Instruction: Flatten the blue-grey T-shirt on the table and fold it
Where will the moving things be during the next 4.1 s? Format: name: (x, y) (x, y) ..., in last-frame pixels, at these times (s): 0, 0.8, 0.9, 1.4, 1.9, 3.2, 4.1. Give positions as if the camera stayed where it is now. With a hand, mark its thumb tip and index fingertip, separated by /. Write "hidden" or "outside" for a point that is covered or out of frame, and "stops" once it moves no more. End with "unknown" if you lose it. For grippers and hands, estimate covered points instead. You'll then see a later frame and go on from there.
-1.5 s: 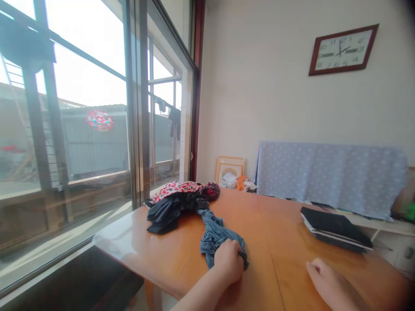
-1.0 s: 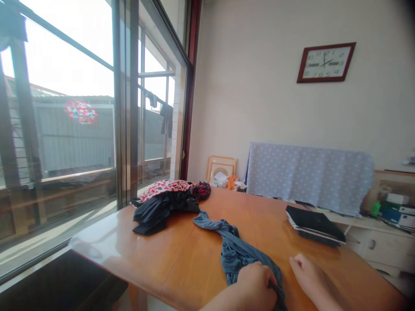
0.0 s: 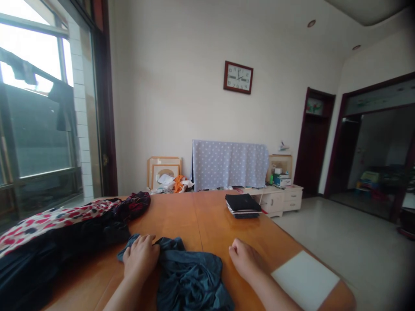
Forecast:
blue-grey T-shirt: (185, 275) (188, 289) (187, 291) (190, 277) (193, 271) (201, 270) (199, 266)
left hand: (154, 245)/(156, 238) (157, 241)/(157, 246) (156, 241)/(157, 246) (150, 236)/(147, 235) (163, 247)/(163, 243) (157, 238)/(153, 234) (161, 245)/(160, 238)
right hand: (233, 248)/(235, 253) (192, 270)/(193, 260) (195, 270)/(196, 267) (213, 229)/(214, 234) (214, 226)/(215, 231) (210, 233)/(210, 230) (212, 235)/(213, 238)

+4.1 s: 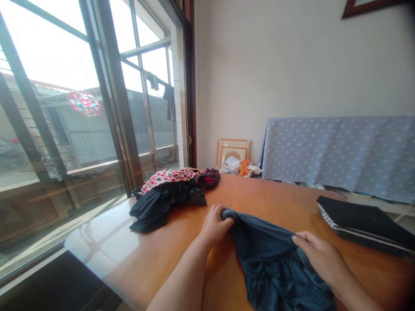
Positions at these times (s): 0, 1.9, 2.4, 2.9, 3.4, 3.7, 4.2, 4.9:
blue-grey T-shirt: (272, 263) (271, 270) (273, 259) (271, 281) (274, 282) (258, 230) (261, 240) (262, 243)
left hand: (231, 221)/(230, 214) (226, 221)/(226, 216) (223, 203)/(220, 203) (232, 212)/(227, 212) (236, 218)/(234, 218) (225, 204)/(221, 203) (228, 208)/(224, 211) (216, 203)/(212, 203)
right hand: (295, 239)/(294, 242) (300, 252)/(300, 250) (312, 230)/(310, 228) (300, 242)/(298, 248) (289, 253)/(289, 253) (311, 227)/(308, 226) (305, 231)/(301, 230) (308, 247)/(305, 251)

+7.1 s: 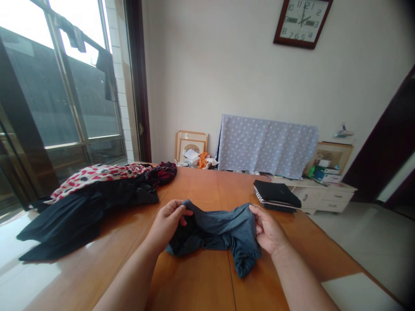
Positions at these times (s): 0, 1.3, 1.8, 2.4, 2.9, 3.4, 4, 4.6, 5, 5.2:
blue-grey T-shirt: (217, 231) (208, 231) (208, 245) outside (204, 289) (214, 286) (206, 235) outside outside (207, 227)
left hand: (190, 207)/(190, 209) (198, 218)/(197, 216) (196, 216)/(191, 217) (202, 228)/(206, 238) (169, 266)/(175, 254) (189, 282)/(182, 267) (123, 176)/(121, 168) (168, 277)/(163, 257) (177, 260)/(182, 247) (155, 180)/(147, 170)
right hand: (251, 208)/(252, 212) (228, 229)/(227, 227) (227, 252)/(225, 248) (209, 267)/(203, 226) (267, 208)/(265, 214) (281, 209)/(281, 218) (330, 195)/(320, 189) outside/(385, 242) (264, 238)/(257, 233) (258, 196)/(264, 179)

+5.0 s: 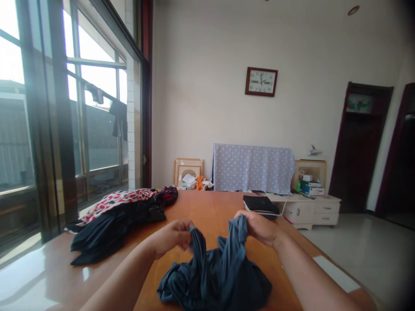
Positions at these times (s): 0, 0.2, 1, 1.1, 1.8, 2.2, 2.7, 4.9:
blue-grey T-shirt: (215, 275) (207, 223) (205, 223) (204, 223) (204, 221) (204, 222) (204, 221) (209, 243)
left hand: (193, 230)/(194, 227) (174, 193)/(165, 189) (187, 264)/(189, 254) (185, 263)/(187, 255) (177, 231)/(174, 237) (175, 250)/(174, 246) (169, 227)/(166, 229) (167, 249)/(156, 267)
right hand: (237, 217)/(235, 217) (236, 198)/(242, 189) (240, 248)/(243, 246) (238, 246)/(240, 245) (243, 226)/(243, 232) (240, 239)/(238, 238) (238, 253)/(237, 245) (280, 235)/(267, 240)

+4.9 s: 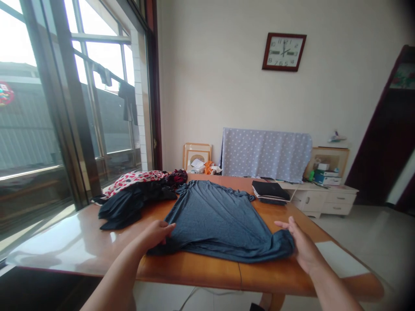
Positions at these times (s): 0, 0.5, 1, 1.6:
left hand: (179, 224)/(169, 238) (172, 230)/(161, 242) (171, 230)/(162, 239) (168, 220)/(165, 226)
right hand: (290, 220)/(275, 224) (291, 230)/(285, 232) (291, 233)/(288, 235) (248, 212)/(247, 217)

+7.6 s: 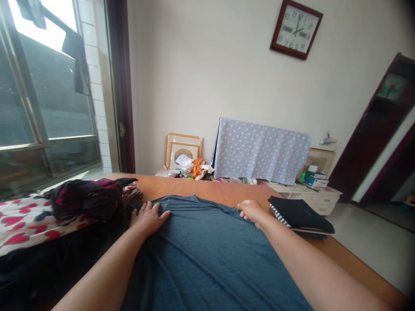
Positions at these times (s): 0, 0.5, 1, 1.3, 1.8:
blue-grey T-shirt: (207, 255) (205, 252) (199, 253) (193, 252) (191, 257)
left hand: (170, 211)/(159, 205) (167, 209)/(155, 205) (166, 208)/(155, 206) (170, 208)/(166, 204) (172, 213)/(169, 208)
right hand: (238, 207)/(240, 214) (232, 191)/(233, 192) unknown

